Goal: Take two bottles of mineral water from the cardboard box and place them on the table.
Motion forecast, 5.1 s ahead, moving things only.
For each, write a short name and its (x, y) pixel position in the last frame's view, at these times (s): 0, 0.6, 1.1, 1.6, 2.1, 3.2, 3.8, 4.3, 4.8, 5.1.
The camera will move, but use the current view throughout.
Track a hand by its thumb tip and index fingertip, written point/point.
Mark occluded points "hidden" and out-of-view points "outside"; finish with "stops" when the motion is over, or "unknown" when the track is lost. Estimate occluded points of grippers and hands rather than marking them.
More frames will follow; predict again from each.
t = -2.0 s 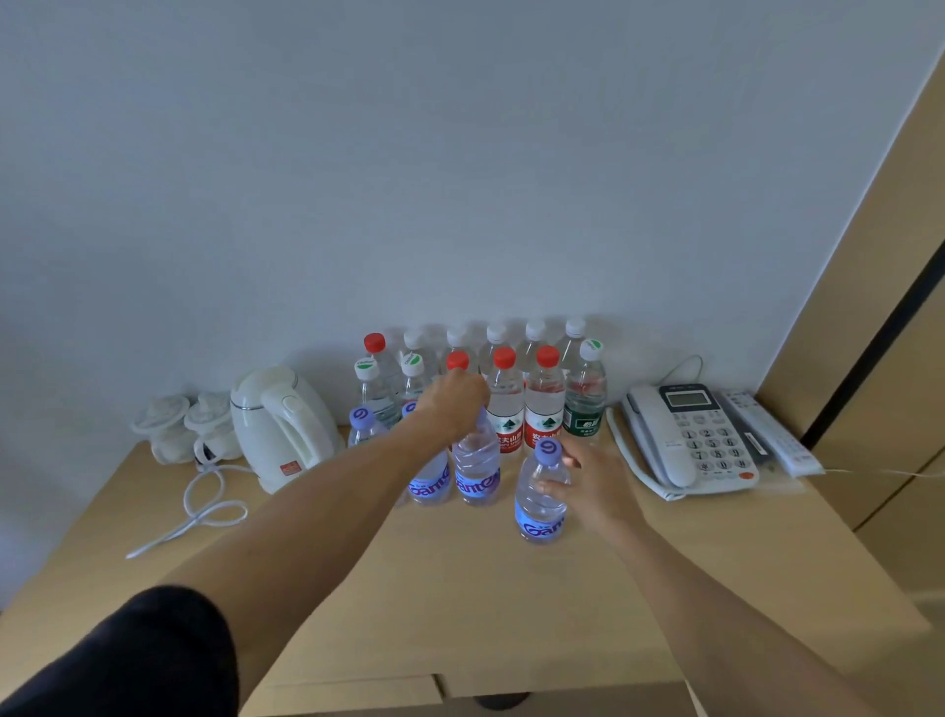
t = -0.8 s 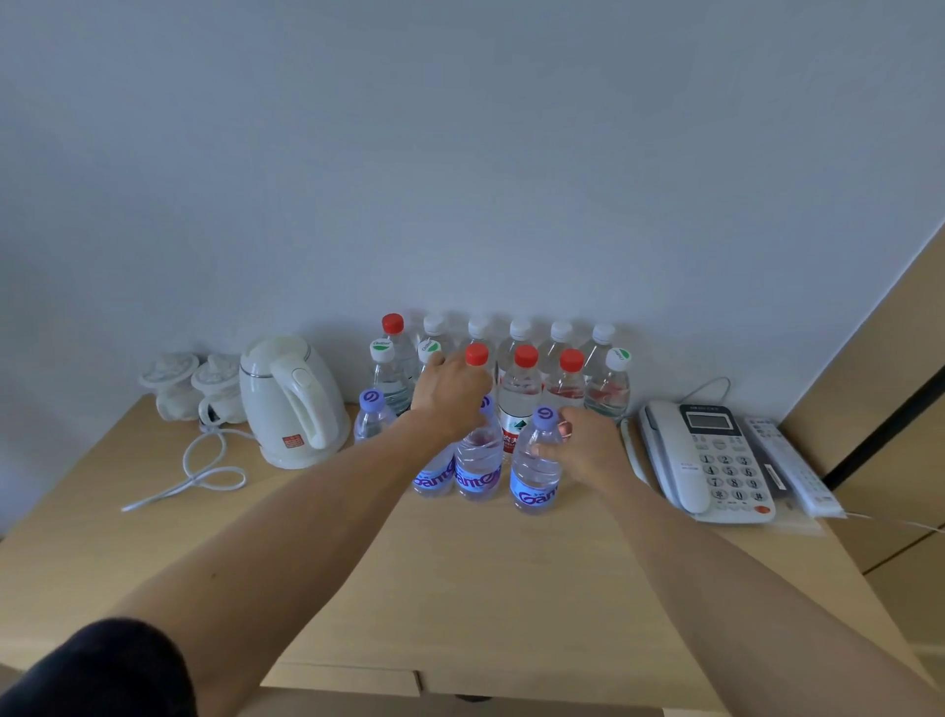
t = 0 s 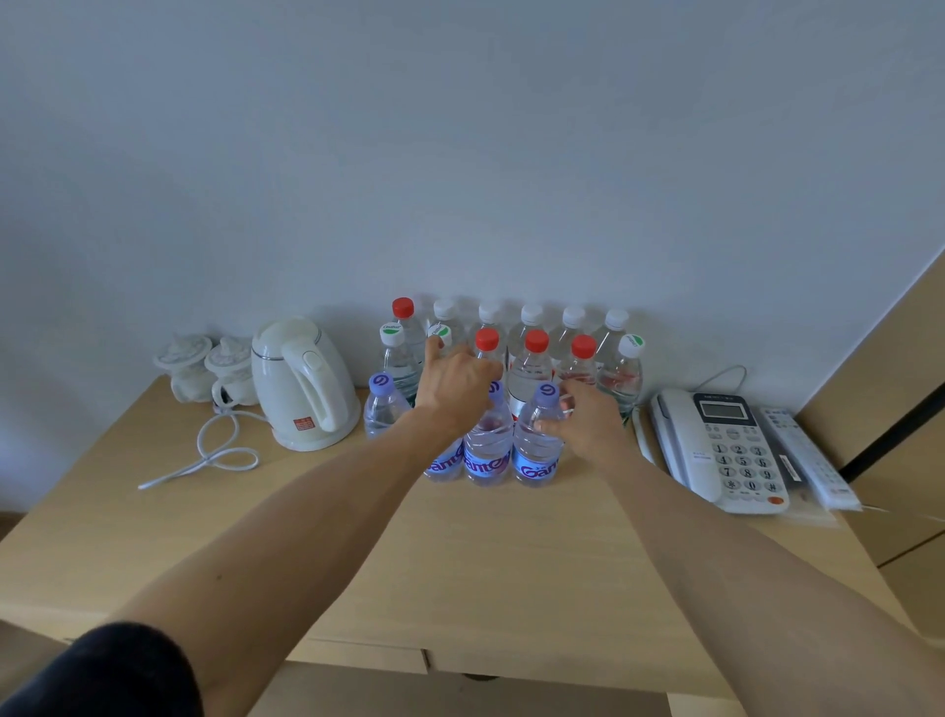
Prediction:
left hand: (482, 389)/(490, 379) (487, 391)/(492, 375) (490, 391)/(494, 376) (487, 391)/(492, 378) (486, 392)/(494, 377) (502, 377)/(492, 359) (488, 277)/(481, 261) (733, 345)/(731, 320) outside outside
right hand: (535, 425)/(551, 398) (540, 428)/(551, 388) (549, 420)/(552, 391) (543, 421)/(550, 393) (545, 423)/(549, 395) (544, 415)/(553, 384) (593, 319)/(607, 299) (841, 406)/(861, 392) outside unknown

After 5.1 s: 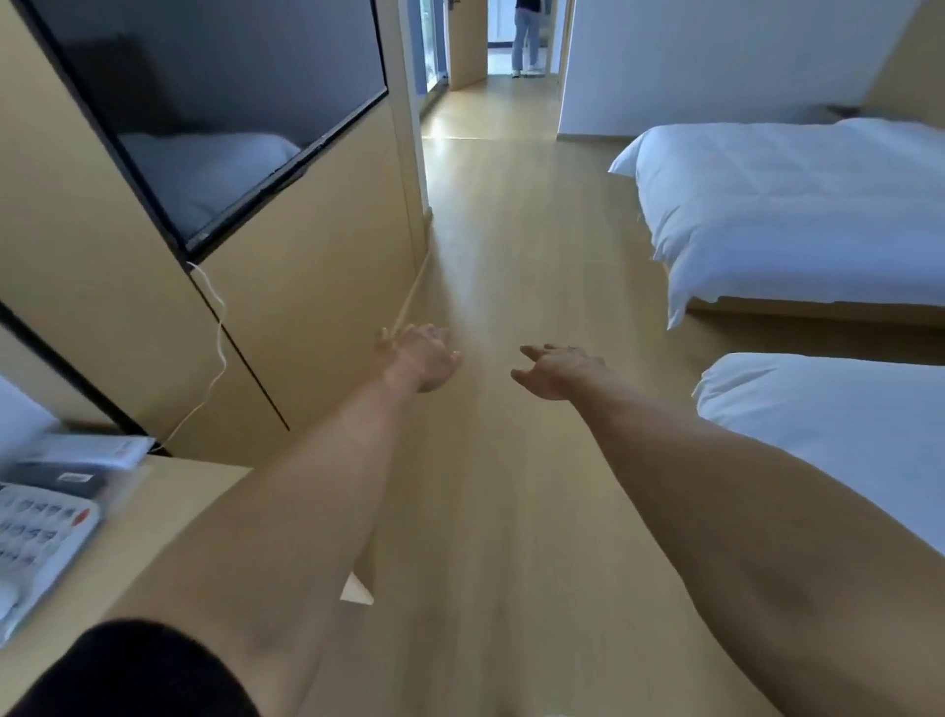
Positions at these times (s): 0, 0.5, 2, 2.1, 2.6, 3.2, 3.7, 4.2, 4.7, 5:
left hand: (459, 350)/(445, 330) (539, 334)/(530, 312) (553, 155)/(548, 155) (554, 150)/(549, 151) (555, 125)/(552, 127) (565, 104)/(561, 104) (577, 85)/(573, 87) (587, 74)/(585, 75) (595, 69)/(594, 70) (606, 63)/(605, 65)
right hand: (511, 369)/(526, 343) (588, 354)/(605, 334) (586, 166)/(592, 165) (585, 160)/(591, 160) (577, 127)/(586, 126) (581, 108)/(588, 108) (589, 91)/(595, 92) (598, 76)/(605, 77) (608, 71)/(614, 72) (616, 67)/(621, 69)

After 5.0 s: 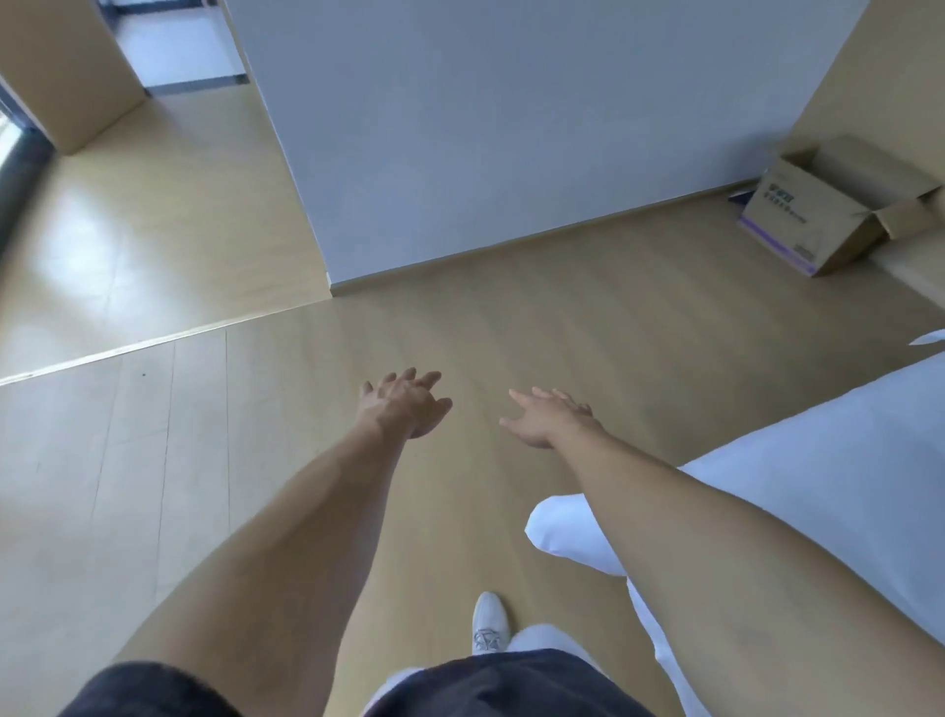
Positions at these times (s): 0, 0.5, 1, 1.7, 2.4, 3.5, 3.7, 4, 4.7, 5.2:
left hand: (448, 395)/(434, 368) (515, 267)/(508, 254) (579, 182)/(579, 176) (699, 131)/(700, 128) (783, 92)/(791, 93) (851, 84)/(853, 86) (855, 91)/(856, 93) (855, 108)/(854, 111) (806, 180)/(804, 178) (796, 194)/(791, 191)
right hand: (502, 417)/(514, 386) (543, 297)/(557, 285) (596, 208)/(616, 206) (710, 157)/(725, 161) (799, 109)/(818, 112) (870, 95)/(881, 103) (876, 102)/(887, 110) (868, 116)/(877, 125) (811, 192)/(824, 198) (795, 203)/(809, 202)

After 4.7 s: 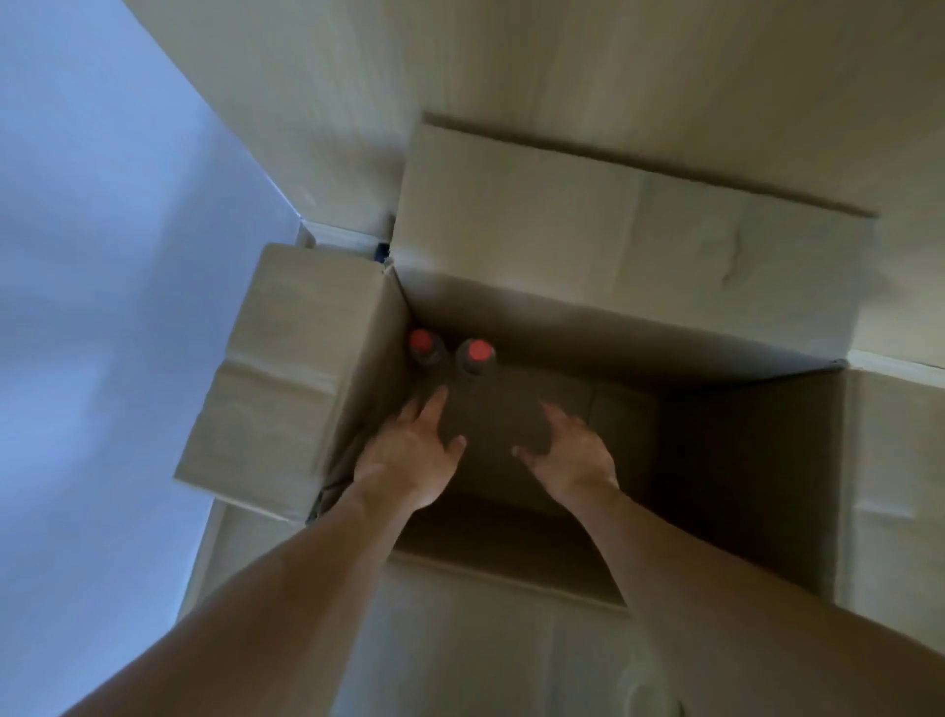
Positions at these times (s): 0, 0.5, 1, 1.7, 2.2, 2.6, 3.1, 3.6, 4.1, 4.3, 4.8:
red-capped water bottle with red label: (430, 353) (427, 355) (428, 353) (432, 348) (449, 357) (494, 383) (574, 411) (854, 415) hidden hidden hidden
red-capped water bottle with red and white label: (475, 359) (475, 365) (478, 364) (558, 409) (556, 406) (575, 436) (668, 438) (934, 481) hidden hidden hidden
left hand: (462, 429)/(441, 377) (455, 392)/(427, 356) (448, 374)/(416, 361) (446, 360)/(412, 347) (459, 369)/(438, 340) (505, 398)/(494, 359) (615, 383)/(607, 370) outside/(872, 339) unknown
right hand: (509, 445)/(542, 396) (472, 398)/(492, 346) (470, 377)/(493, 350) (548, 425)/(572, 394) (545, 419)/(566, 385) (574, 434)/(581, 407) (687, 392)/(660, 390) (900, 442)/(821, 385) unknown

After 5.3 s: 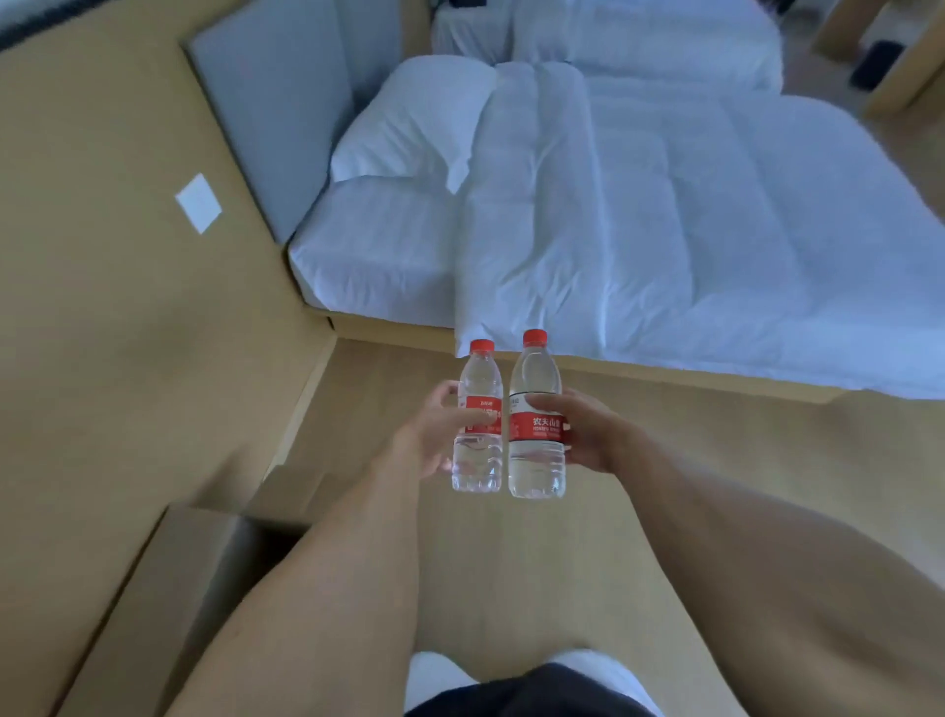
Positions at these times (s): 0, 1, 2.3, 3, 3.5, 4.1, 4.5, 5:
red-capped water bottle with red label: (478, 418) outside outside outside outside outside outside outside
red-capped water bottle with red and white label: (536, 417) outside outside outside outside outside outside outside
left hand: (495, 423)/(481, 397) outside outside outside outside outside outside outside
right hand: (524, 407)/(520, 403) outside outside outside outside outside outside outside

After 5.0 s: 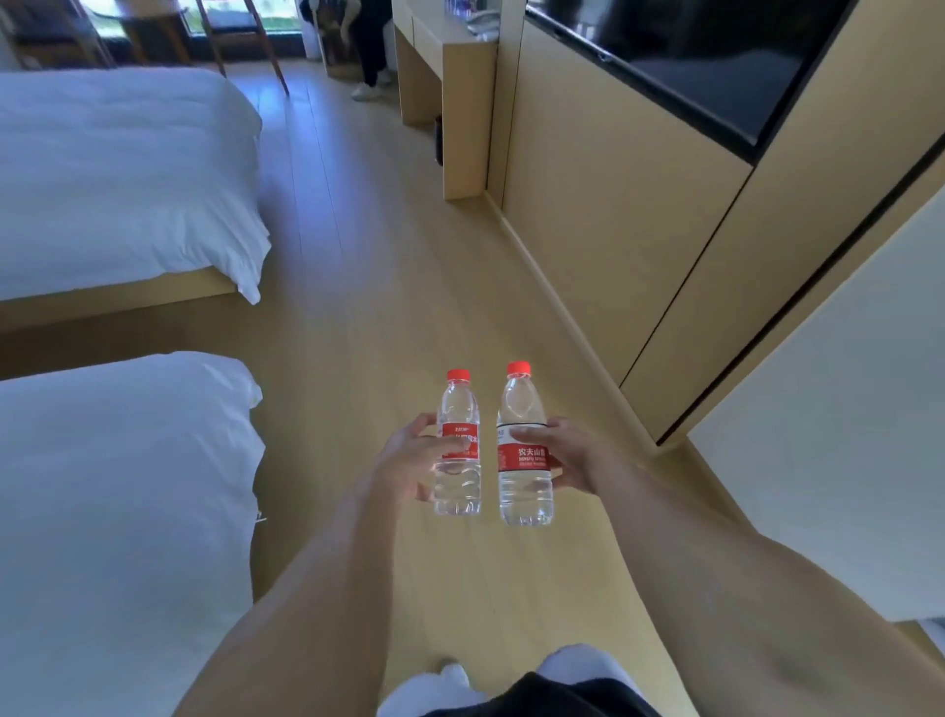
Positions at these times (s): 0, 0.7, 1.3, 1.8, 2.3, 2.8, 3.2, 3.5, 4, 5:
red-capped water bottle with red label: (458, 445) (406, 231) (374, 159) (356, 118) (353, 84) (356, 64) (350, 37) (356, 26) (377, 2) outside
red-capped water bottle with red and white label: (524, 446) (453, 237) (412, 164) (387, 122) (379, 92) (380, 68) (372, 41) (380, 29) (399, 11) outside
left hand: (474, 446)/(460, 426) (413, 230)/(402, 222) (380, 157)/(373, 153) (360, 117)/(357, 113) (356, 81)/(351, 82) (359, 61)/(355, 63) (352, 36)/(351, 35) (358, 25)/(358, 23) outside/(379, 1) outside
right hand: (505, 437)/(516, 432) (442, 227)/(451, 232) (402, 155)/(412, 163) (377, 112)/(388, 123) (371, 82)/(379, 93) (372, 59)/(381, 69) (365, 32)/(374, 41) (374, 21)/(383, 28) (394, 2)/(401, 11) outside

